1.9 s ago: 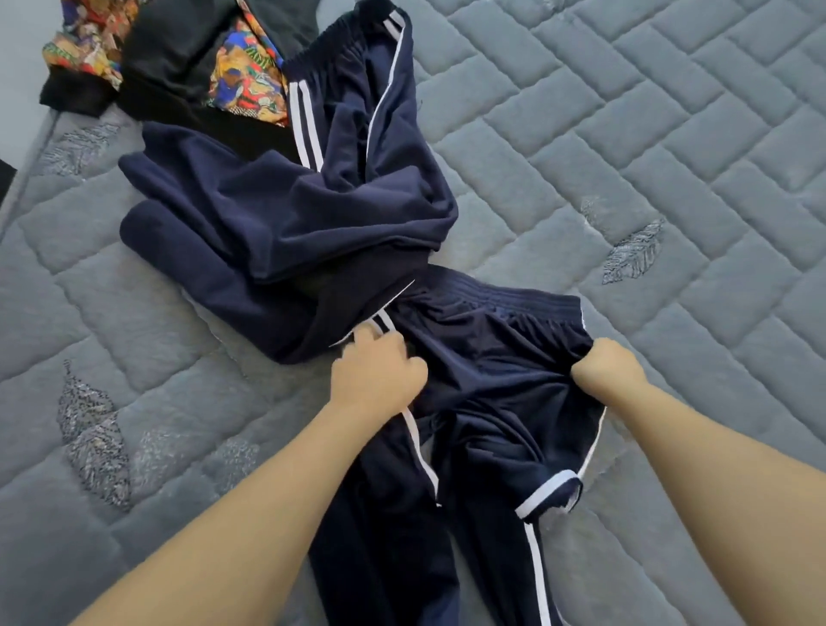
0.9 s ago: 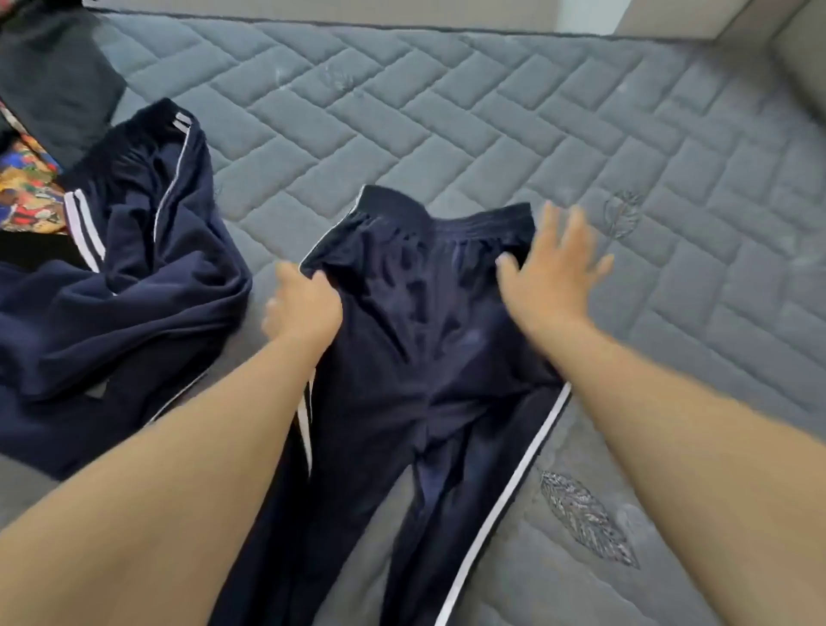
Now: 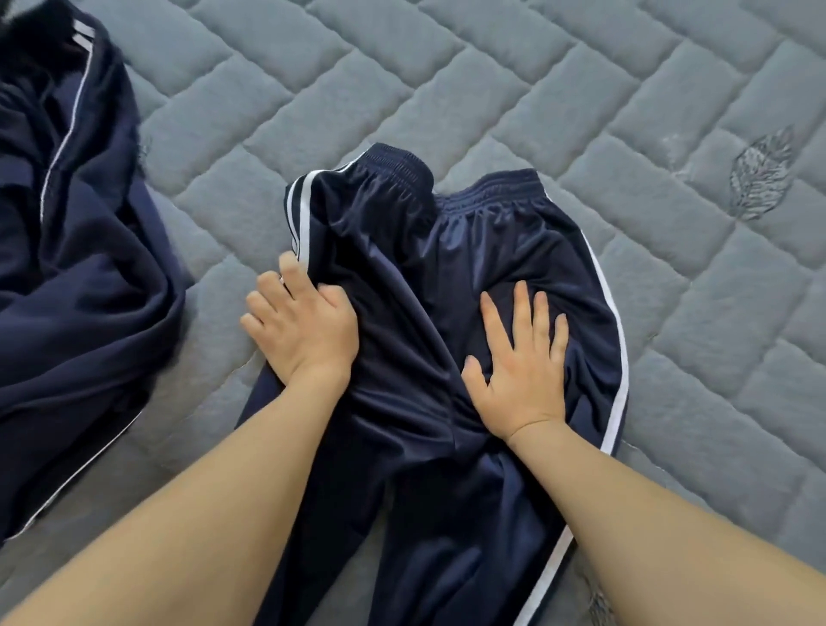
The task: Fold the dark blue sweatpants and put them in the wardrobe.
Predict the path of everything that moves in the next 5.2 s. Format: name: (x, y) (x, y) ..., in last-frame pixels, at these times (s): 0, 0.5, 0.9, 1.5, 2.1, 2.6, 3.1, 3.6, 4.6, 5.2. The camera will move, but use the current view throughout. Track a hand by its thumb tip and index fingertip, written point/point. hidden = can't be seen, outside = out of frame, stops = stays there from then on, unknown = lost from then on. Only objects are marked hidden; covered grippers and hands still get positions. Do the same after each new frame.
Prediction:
shiny navy sweatpants with white stripes: (432, 432) (434, 434) (440, 409) (465, 461) (536, 535) outside (559, 537) outside outside outside
left hand: (320, 295)/(288, 267) (275, 278)/(264, 227) (388, 479)/(373, 413) outside outside outside outside outside outside outside
right hand: (473, 357)/(490, 297) (476, 342)/(493, 284) (490, 301)/(503, 253) (511, 537)/(519, 511) outside outside outside outside outside outside

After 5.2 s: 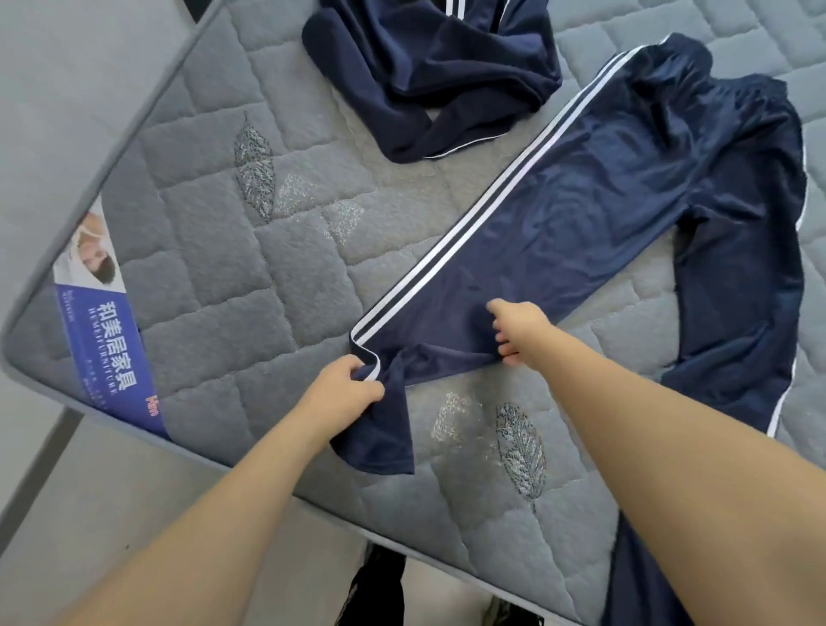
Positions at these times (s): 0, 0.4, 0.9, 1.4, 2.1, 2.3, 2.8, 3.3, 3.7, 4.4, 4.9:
shiny navy sweatpants with white stripes: (632, 207) (694, 252) (765, 362) (728, 356) (705, 342) (688, 296) (732, 297) (702, 280) (722, 267) (725, 325) (730, 352)
left hand: (380, 389)/(369, 388) (576, 498)/(585, 491) outside (665, 479)/(623, 467) (676, 311)/(667, 302) (705, 204)/(678, 190) (825, 174)/(823, 159) (775, 160)/(761, 131) (769, 186)/(786, 149) (682, 304)/(645, 279) (668, 352)/(654, 347)
right hand: (486, 306)/(493, 327) (539, 335)/(538, 336) (766, 524)/(761, 526) (751, 566)/(720, 557) (747, 361)/(749, 356) (721, 277)/(720, 284) (774, 297)/(794, 308) (770, 288)/(763, 298) (763, 288)/(758, 297) (797, 316)/(806, 337) (743, 435)/(757, 432)

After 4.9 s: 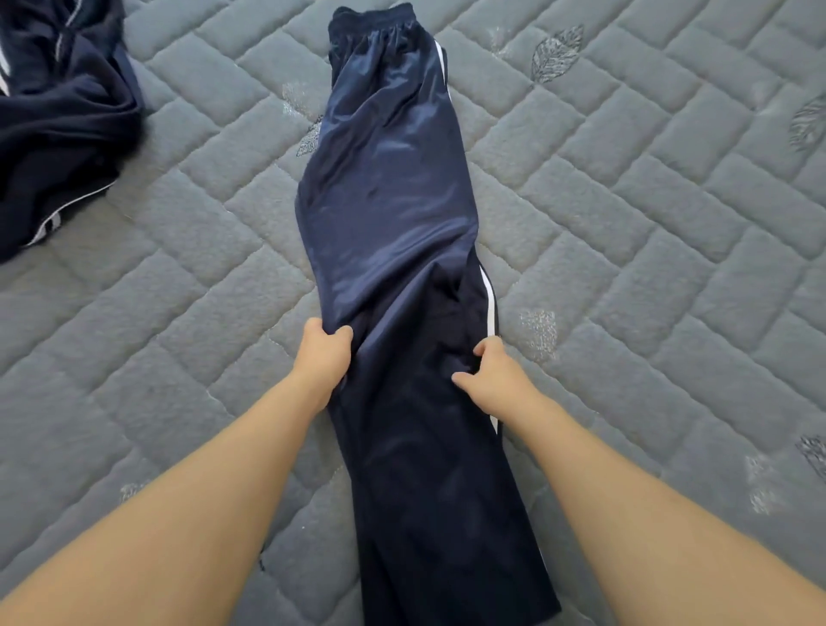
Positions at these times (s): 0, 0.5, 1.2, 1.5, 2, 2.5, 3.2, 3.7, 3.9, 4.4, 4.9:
shiny navy sweatpants with white stripes: (407, 297) (412, 320) (408, 338) (409, 337) (393, 265) (392, 251) (391, 228) (387, 150) stops
left hand: (344, 327)/(337, 327) (366, 353)/(362, 345) (391, 550)/(402, 531) (351, 585)/(405, 515) (351, 381)/(351, 401) (321, 314)/(332, 308) (356, 293)/(341, 285) (325, 40)/(322, 48) (333, 117)/(306, 139) (338, 193)/(320, 194) (357, 266)/(342, 266)
right hand: (457, 373)/(472, 363) (487, 486)/(503, 507) (471, 513)/(480, 518) (467, 509)/(462, 522) (475, 356)/(466, 359) (401, 330)/(422, 323) (429, 280)/(442, 290) (437, 12)/(441, 19) (432, 90)/(459, 104) (434, 197)/(456, 208) (431, 249)/(441, 261)

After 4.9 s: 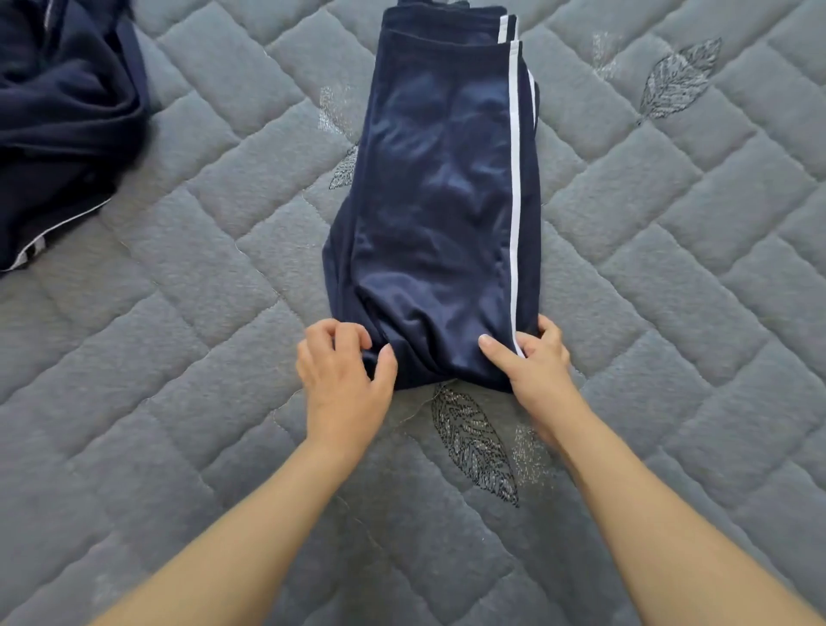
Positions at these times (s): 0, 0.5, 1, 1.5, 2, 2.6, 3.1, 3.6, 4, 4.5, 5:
shiny navy sweatpants with white stripes: (439, 213) (442, 208) (440, 213) (441, 227) (433, 383) (440, 521) (468, 533) hidden hidden hidden hidden
left hand: (387, 351)/(369, 350) (369, 363)/(380, 356) (335, 313)/(334, 336) (378, 415)/(381, 338) (360, 547)/(359, 556) (378, 468)/(361, 439) (458, 509)/(455, 488) unknown
right hand: (481, 337)/(488, 343) (513, 314)/(522, 320) (510, 322)/(503, 335) (512, 351)/(528, 365) (530, 568)/(515, 556) (533, 439)/(564, 439) (542, 570)/(529, 545) unknown

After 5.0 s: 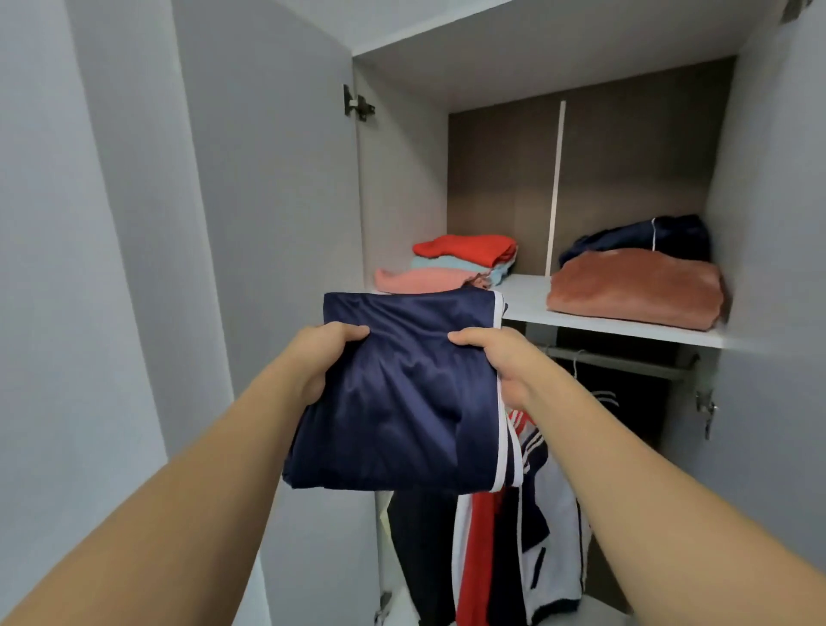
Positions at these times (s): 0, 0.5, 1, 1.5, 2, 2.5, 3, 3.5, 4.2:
shiny navy sweatpants with white stripes: (407, 391) (416, 263) (420, 218) (432, 259) (430, 257) (434, 265) (429, 258) (399, 257) hidden
left hand: (371, 330)/(364, 340) (402, 223)/(401, 222) (435, 189)/(445, 190) (431, 249)/(432, 260) (427, 252)/(426, 267) (430, 258)/(436, 270) (425, 246)/(427, 236) (477, 244)/(482, 224) unknown
right hand: (446, 340)/(443, 339) (446, 222)/(446, 228) (436, 210)/(434, 213) (451, 250)/(451, 254) (468, 266)/(464, 272) (462, 272)/(460, 277) (461, 251)/(472, 249) (506, 260)/(527, 243) unknown

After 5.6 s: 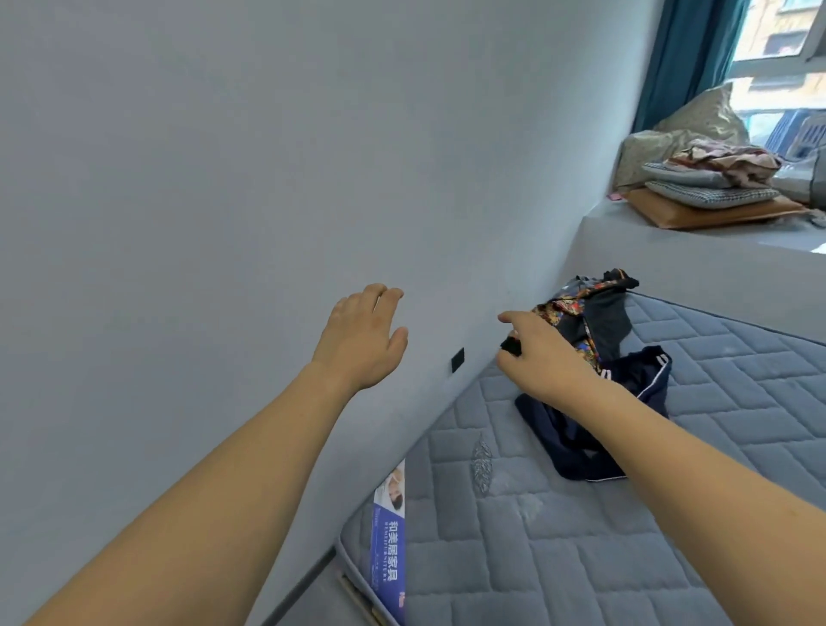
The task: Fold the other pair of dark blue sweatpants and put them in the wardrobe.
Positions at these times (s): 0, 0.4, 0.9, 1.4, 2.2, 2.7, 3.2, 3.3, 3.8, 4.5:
matte navy sweatpants with white stripes: (607, 419) (607, 419) (607, 419) (607, 419) (606, 431) (633, 527) (635, 539) (634, 540) (620, 558) (674, 515)
left hand: (400, 323)/(394, 290) (489, 372)/(489, 356) (566, 474)/(570, 426) (570, 480)/(568, 430) (568, 481)/(562, 431) (509, 530)/(507, 527) (589, 528)/(585, 527) (573, 532)/(573, 537) (610, 459)/(589, 453) (696, 424)/(682, 401)
right hand: (500, 350)/(500, 313) (570, 386)/(576, 365) (601, 450)/(620, 435) (607, 465)/(620, 446) (621, 460)/(619, 455) outside (677, 566)/(703, 571) (687, 576)/(685, 575) (708, 517)/(714, 532) (789, 493)/outside

